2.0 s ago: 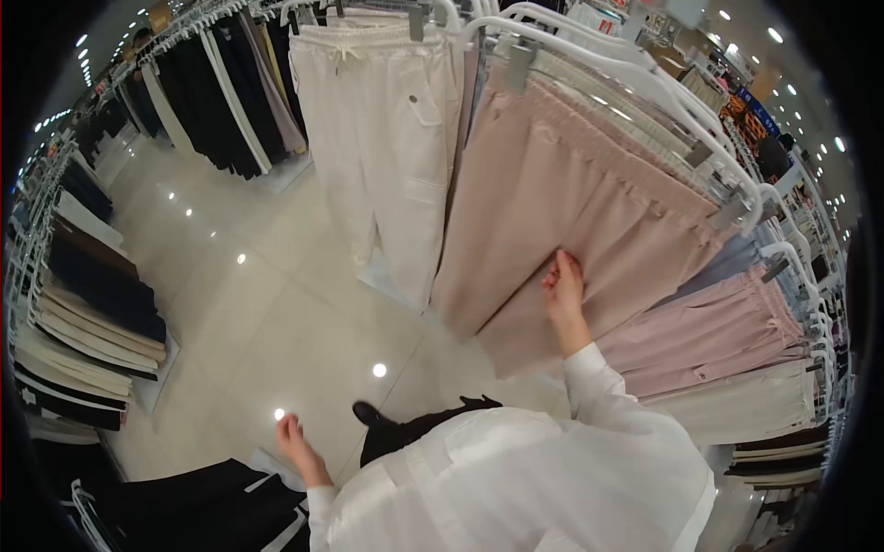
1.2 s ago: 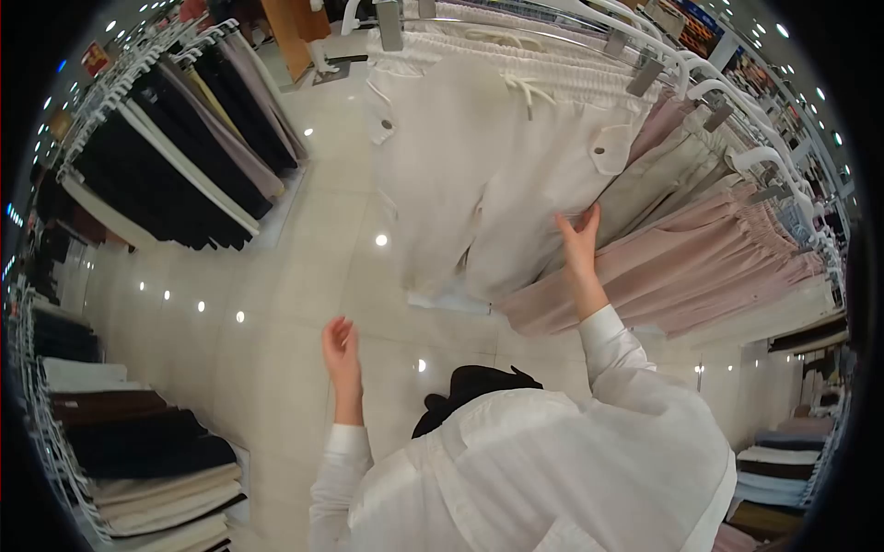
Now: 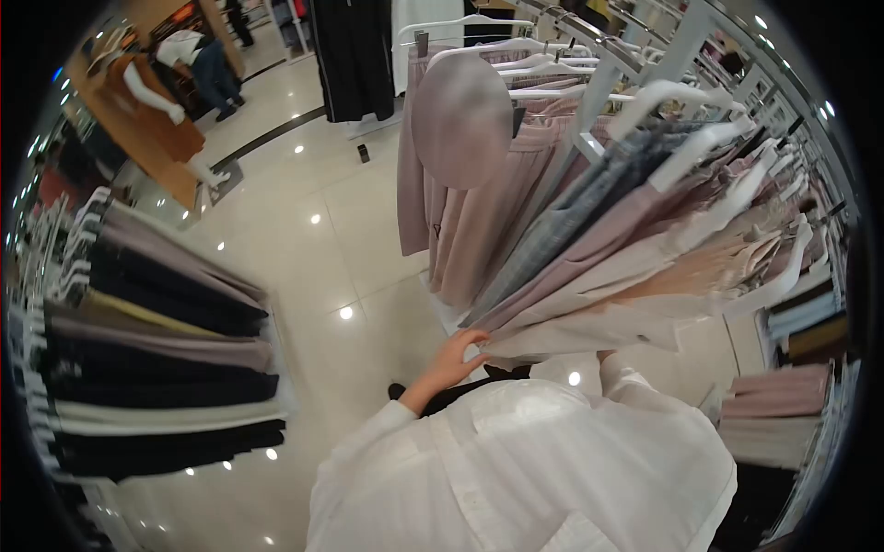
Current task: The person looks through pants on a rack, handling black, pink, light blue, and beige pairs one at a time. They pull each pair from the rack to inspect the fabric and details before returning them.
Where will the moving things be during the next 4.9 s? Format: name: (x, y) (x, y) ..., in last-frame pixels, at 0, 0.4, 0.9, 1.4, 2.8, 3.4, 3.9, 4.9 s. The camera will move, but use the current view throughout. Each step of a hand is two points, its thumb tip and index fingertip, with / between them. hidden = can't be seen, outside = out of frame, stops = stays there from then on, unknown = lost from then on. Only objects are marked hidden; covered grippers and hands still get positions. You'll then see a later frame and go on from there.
mauve pants with metal charm on hanger: (416, 152) (416, 152) (416, 152) (472, 110) (481, 136) (492, 135) (470, 77) (454, 64)
white drawstring cargo pants on hanger: (580, 335) (592, 361) hidden hidden hidden hidden hidden hidden
left hand: (486, 357)/(486, 336) (343, 312)/(345, 312) (376, 165)/(371, 144) (428, 151)/(433, 152) (503, 100)/(515, 105) (518, 103)/(520, 107) (525, 75)/(541, 80) (440, 56)/(429, 64)
right hand: (580, 349)/(579, 339) (464, 271)/(497, 256) (483, 206)/(497, 208) (482, 223)/(496, 229) (461, 183)/(472, 195) (426, 166)/(432, 180) (435, 78)/(438, 94) (423, 68)/(426, 82)

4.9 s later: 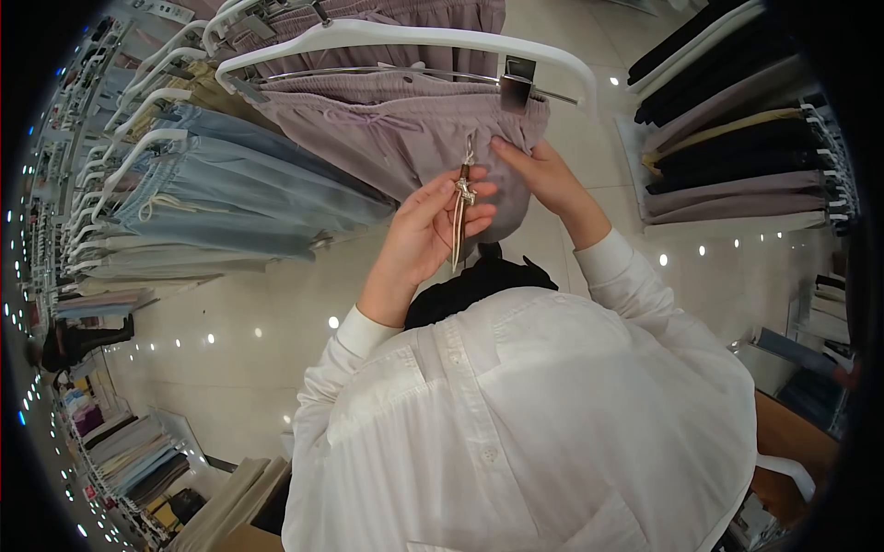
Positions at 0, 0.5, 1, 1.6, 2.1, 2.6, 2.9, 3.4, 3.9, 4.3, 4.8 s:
mauve pants with metal charm on hanger: (421, 152) (399, 150) (388, 150) (387, 142) (336, 164) (273, 144) (385, 94) (433, 101) (324, 126) (266, 155) (305, 149)
left hand: (444, 181)/(475, 171) (452, 184)/(473, 170) (286, 115)/(232, 120) (287, 155)/(294, 153) (267, 145)/(257, 124) (228, 166)/(238, 122) (203, 63)/(193, 46) (384, 85)/(385, 81) (268, 130)/(271, 74) (231, 146)/(235, 99) (243, 112)/(254, 89)
right hand: (496, 141)/(488, 136) (490, 138)/(479, 127) (503, 114)/(499, 111) (518, 104)/(522, 100) (478, 24)/outside outside (545, 5)/outside (531, 34)/(528, 23) (465, 21)/(451, 3) (448, 10)/outside (392, 15)/outside

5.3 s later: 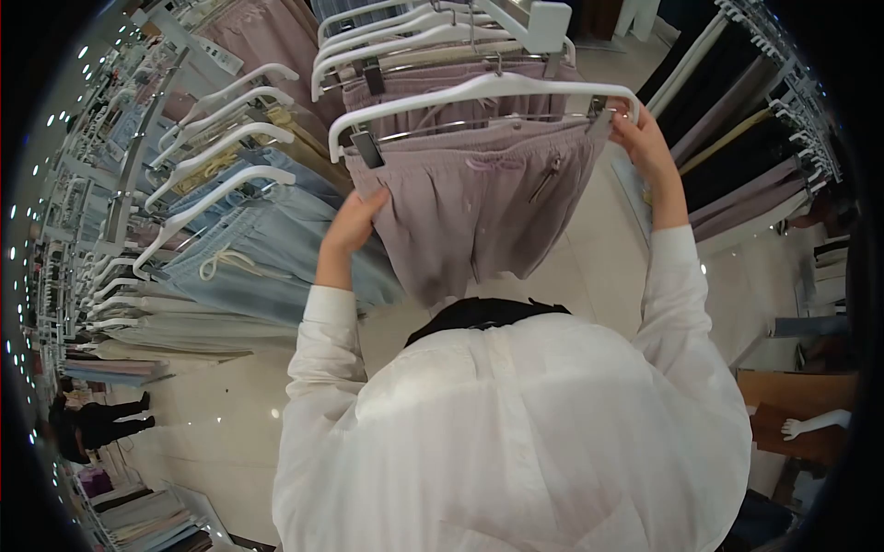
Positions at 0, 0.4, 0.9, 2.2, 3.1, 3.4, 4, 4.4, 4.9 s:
mauve pants with metal charm on hanger: (477, 200) (485, 210) (482, 212) (489, 155) (534, 154) (539, 168) (550, 190) (539, 205) (508, 175)
mauve pants with ribbon bow on hanger: (442, 86) (442, 86) (442, 86) (442, 86) (526, 75) (501, 83) (514, 92) (481, 119) (646, 172)
left hand: (383, 184)/(393, 177) (389, 223)/(400, 210) (387, 229)/(401, 216) (350, 165)/(354, 147) (447, 111)/(453, 77) (476, 138)/(467, 111) (491, 138)/(484, 111) (484, 146)/(472, 123) (457, 105)/(448, 83)
right hand: (616, 110)/(604, 96) (631, 132)/(611, 122) (616, 130)/(602, 126) (646, 70)/(628, 64) (502, 54)/(491, 33) (523, 26)/(512, 12) (532, 48)/(520, 37) (493, 81)/(483, 72) (699, 154)/(696, 143)

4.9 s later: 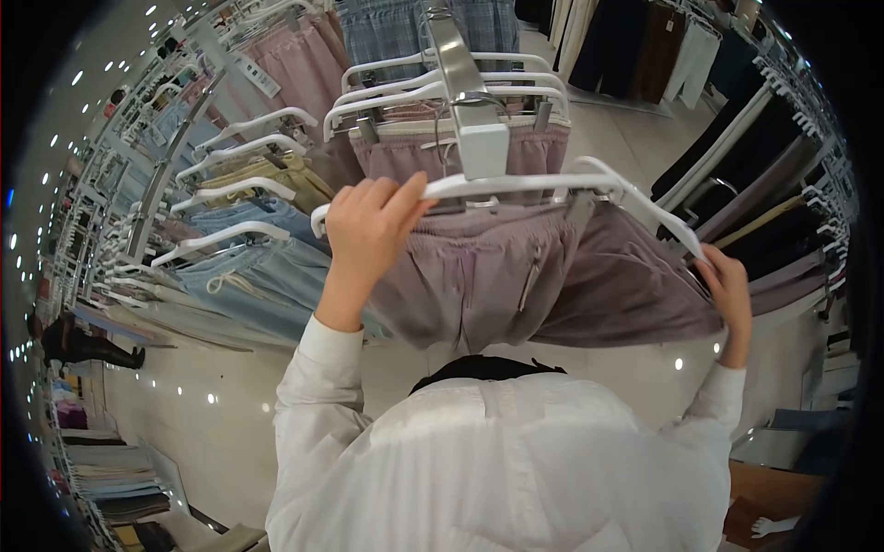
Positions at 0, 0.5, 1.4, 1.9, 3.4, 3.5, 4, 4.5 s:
mauve pants with metal charm on hanger: (470, 276) (471, 225) (506, 176) stops
mauve pants with ribbon bow on hanger: (628, 283) (657, 356) (426, 259) (473, 258) (414, 290) (412, 291) (392, 291) (431, 282)
left hand: (427, 202)/(420, 180) (428, 132)/(423, 113) (324, 205)/(339, 190) (340, 199)/(355, 186) (343, 248)/(350, 236) (337, 249)/(337, 236) (301, 242)/(300, 234) (317, 204)/(321, 182)
right hand: (700, 263)/(700, 250) (736, 349)/(744, 328) (534, 189)/(527, 171) (568, 198)/(579, 173) (335, 235)/(359, 207) (327, 239)/(356, 210) (311, 233)/(340, 210) (593, 243)/(608, 214)

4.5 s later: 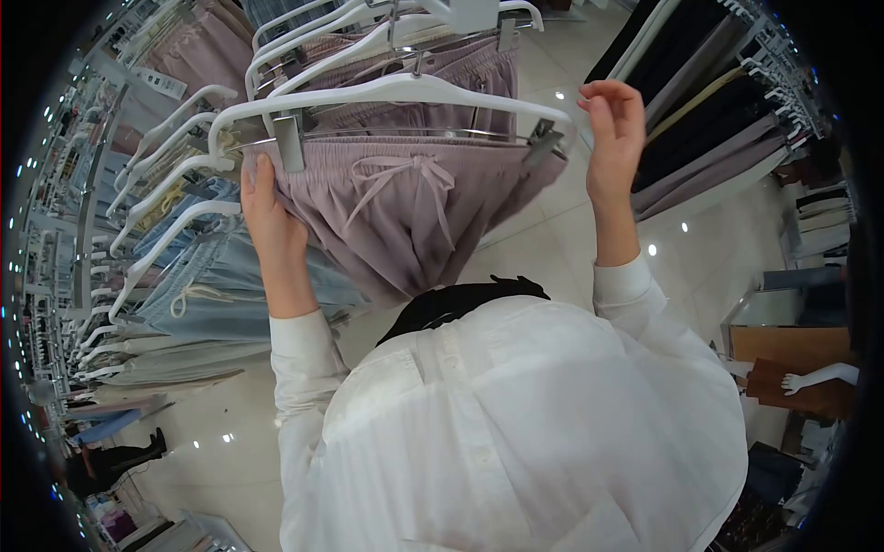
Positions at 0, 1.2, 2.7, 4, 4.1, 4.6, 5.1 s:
mauve pants with ribbon bow on hanger: (407, 207) (469, 171) (446, 195) (326, 225) stops
light blue drawstring pants on hanger: (221, 290) (221, 290) (221, 290) (219, 306) (217, 308) (189, 317) (192, 297)
left hand: (262, 156)/(259, 135) (414, 138)/(410, 131) (346, 208)/(342, 202) (177, 362)/(169, 352) (156, 350)/(147, 339) (130, 314)/(122, 303) (131, 295)/(124, 288)
right hand: (581, 103)/(585, 76) (510, 109)/(502, 112) (548, 125)/(546, 114) (246, 241)/(243, 212) (253, 252)/(248, 228) (185, 251)/(188, 205) (217, 159)/(215, 145)

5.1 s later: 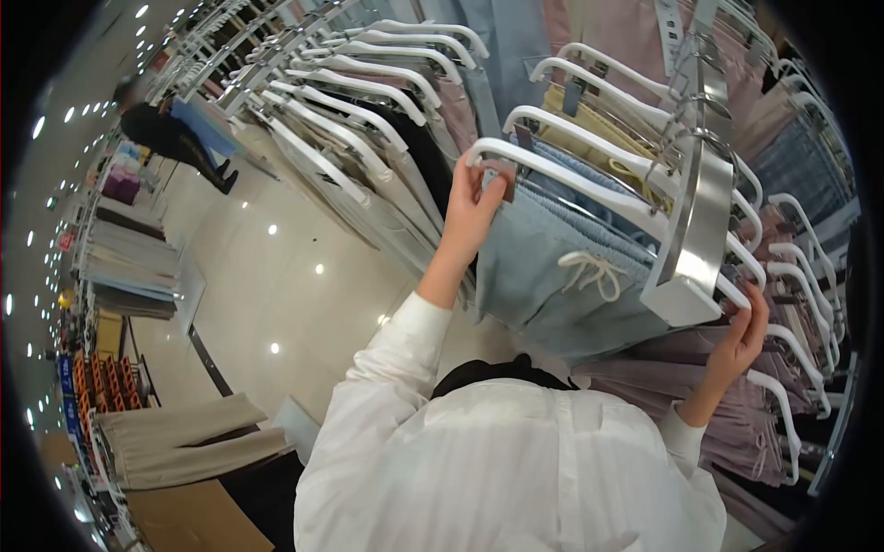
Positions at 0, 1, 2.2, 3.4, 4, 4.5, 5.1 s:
light blue drawstring pants on hanger: (559, 283) (566, 243) stops
gray-beige elastic-waist pants on hanger: (352, 214) (424, 227) (340, 255) (521, 292) (543, 302) (548, 295) (562, 347)
left hand: (502, 178)/(488, 148) (265, 149)/(284, 130) (190, 251)/(215, 234) (388, 230)/(381, 218) (399, 193)/(403, 146) (418, 244)/(441, 223) (412, 341)/(473, 333)
right hand: (747, 307)/(750, 284) (311, 156)/(300, 126) (267, 194)/(274, 187) (580, 348)/(594, 340) (613, 400)/(625, 389) (615, 426)/(622, 411) (557, 466)/(567, 453)

